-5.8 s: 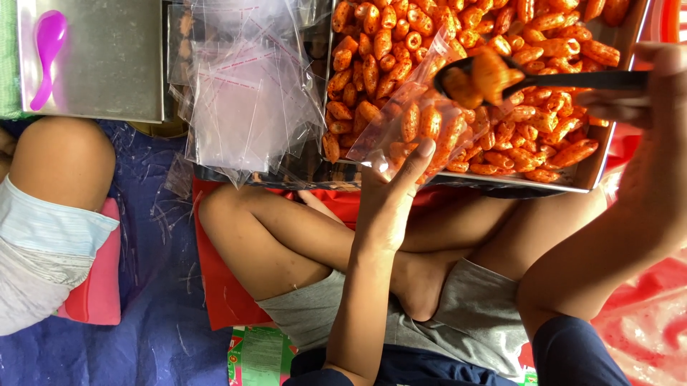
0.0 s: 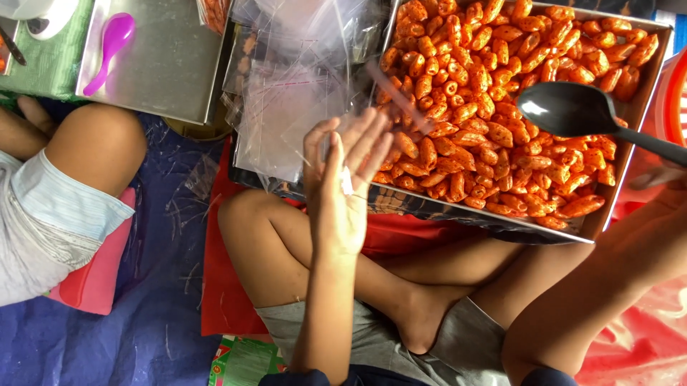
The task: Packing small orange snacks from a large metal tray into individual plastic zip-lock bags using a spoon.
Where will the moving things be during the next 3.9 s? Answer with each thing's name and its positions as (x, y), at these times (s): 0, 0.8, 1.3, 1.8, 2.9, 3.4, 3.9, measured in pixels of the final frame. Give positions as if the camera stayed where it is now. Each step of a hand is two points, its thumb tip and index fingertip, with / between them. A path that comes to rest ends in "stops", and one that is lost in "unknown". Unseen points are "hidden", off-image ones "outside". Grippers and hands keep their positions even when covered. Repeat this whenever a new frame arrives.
black plastic spoon: (606, 123) (505, 137) (504, 148) (646, 129) (555, 124) (550, 129) (538, 136)
clear zip-lock bag: (374, 123) (395, 137) (393, 135) (397, 135) (363, 122) (374, 143) (361, 130)
left hand: (336, 141)/(338, 122) (365, 166)/(372, 124) (366, 167)/(373, 127) (374, 184)/(387, 178) (376, 172)/(338, 149) (371, 174)/(363, 147) (365, 165)/(362, 126)
right hand: outside/(684, 167) (612, 152)/(603, 151) (611, 155)/(612, 156) (685, 167)/(666, 162) (675, 137)/(642, 136) (673, 138)/(642, 137) (665, 140)/(636, 142)

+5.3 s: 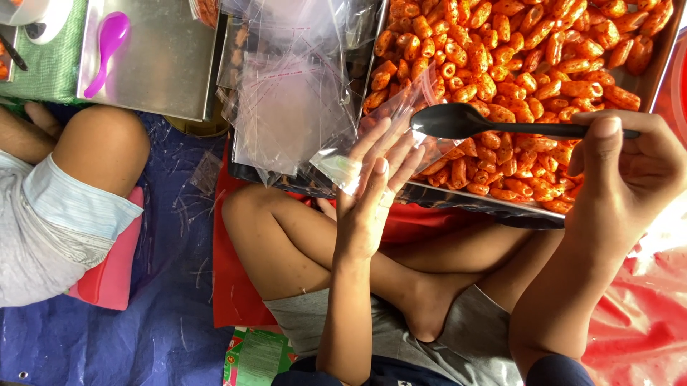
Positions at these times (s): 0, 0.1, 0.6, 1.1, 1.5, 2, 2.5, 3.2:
black plastic spoon: (505, 127) (501, 127) (493, 140) (486, 147) (483, 156) (488, 154) (475, 155) (463, 165)
clear zip-lock bag: (384, 134) (384, 134) (395, 139) (415, 149) (420, 152) (426, 142) (423, 145) (427, 148)
left hand: (384, 166)/(386, 124) (383, 167)/(387, 125) (395, 168)/(396, 123) (413, 174)/(414, 128) (430, 186)/(437, 140) (399, 173)/(416, 126) (417, 176)/(416, 137) (432, 190)/(428, 147)
right hand: (605, 116)/(593, 123) (597, 115)/(587, 120) (583, 122)/(575, 128) (576, 127)/(569, 128) (571, 136)/(564, 137) (570, 137)/(563, 135) (554, 149)/(546, 146) (535, 154)/(530, 148)

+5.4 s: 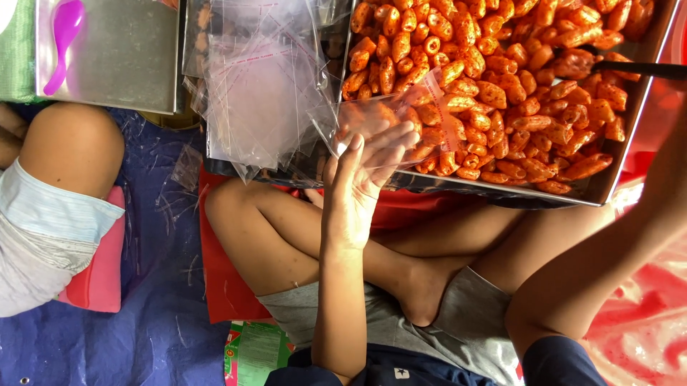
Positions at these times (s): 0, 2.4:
black plastic spoon: (617, 66) (582, 77)
clear zip-lock bag: (395, 127) (418, 116)
left hand: (358, 143)/(383, 128) (386, 139)/(411, 119)
right hand: outside/(674, 91) (678, 133)/(665, 117)

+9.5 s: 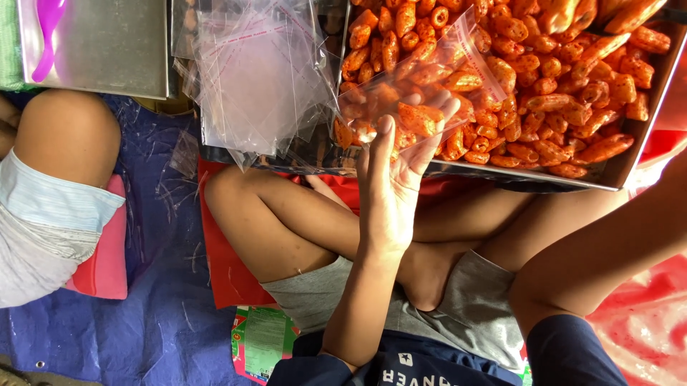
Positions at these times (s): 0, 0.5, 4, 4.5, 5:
black plastic spoon: hidden (547, 77) (548, 69) (526, 101) hidden
clear zip-lock bag: (421, 91) (416, 97) (428, 105) (431, 94) (431, 88)
left hand: (389, 126)/(416, 99) (401, 131)/(426, 102) (441, 141)/(436, 95) (425, 141)/(419, 109) (400, 125)/(429, 94)

